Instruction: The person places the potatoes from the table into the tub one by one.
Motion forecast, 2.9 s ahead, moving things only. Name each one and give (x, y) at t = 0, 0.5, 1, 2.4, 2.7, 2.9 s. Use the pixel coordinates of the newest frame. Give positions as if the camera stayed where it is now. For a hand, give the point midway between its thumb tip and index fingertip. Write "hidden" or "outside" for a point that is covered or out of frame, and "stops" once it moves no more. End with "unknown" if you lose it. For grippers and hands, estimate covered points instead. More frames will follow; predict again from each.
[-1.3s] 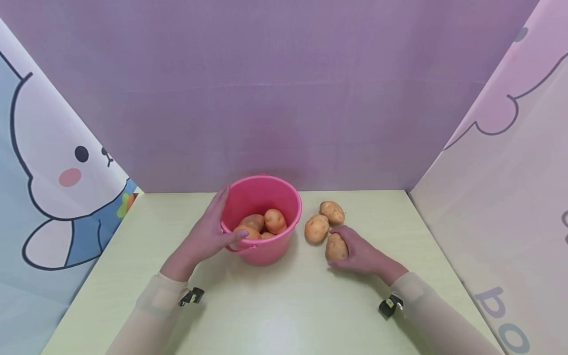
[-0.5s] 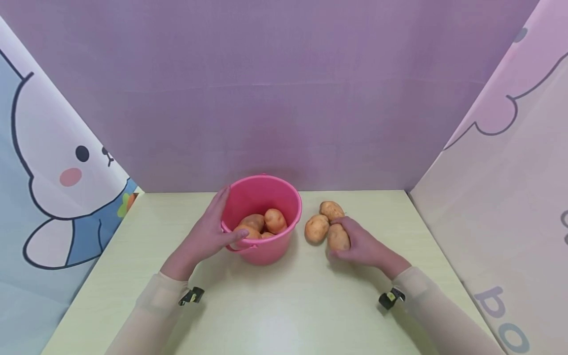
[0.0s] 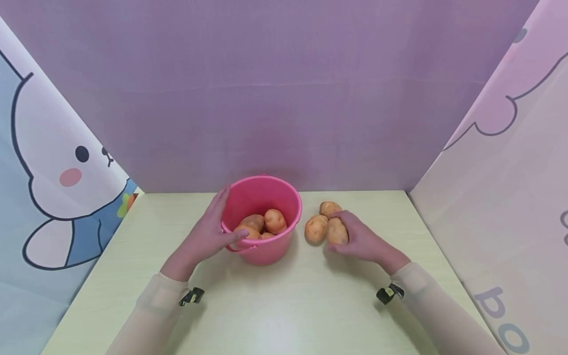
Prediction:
large oval potato: (337, 233) (336, 227) (332, 217) (308, 199) (304, 196) (301, 195)
right hand: (328, 233) (326, 228) (323, 218) (297, 200) (293, 199) (290, 198)

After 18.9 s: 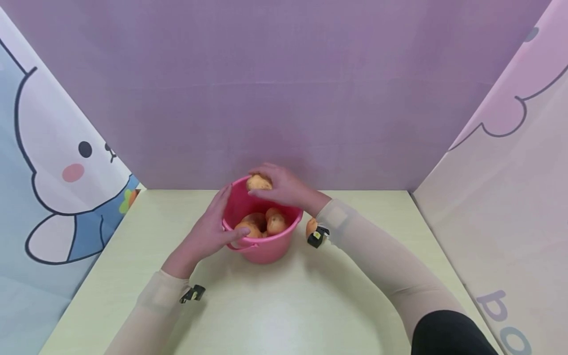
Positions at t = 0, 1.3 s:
oblong spotted potato: (259, 183) (257, 206)
right hand: (246, 184) (265, 179)

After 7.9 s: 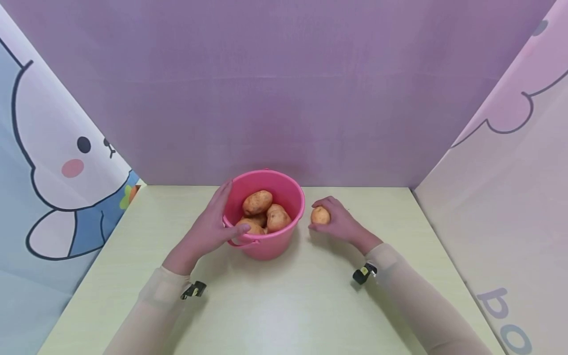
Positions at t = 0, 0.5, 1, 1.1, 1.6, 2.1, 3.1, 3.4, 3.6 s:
rounded potato: (320, 216) (322, 212) (324, 208) (325, 207) (325, 203) (326, 199) (322, 190) (320, 187) (319, 185)
right hand: (309, 217) (310, 214) (312, 210) (313, 210) (313, 204) (313, 201) (309, 191) (307, 189) (305, 188)

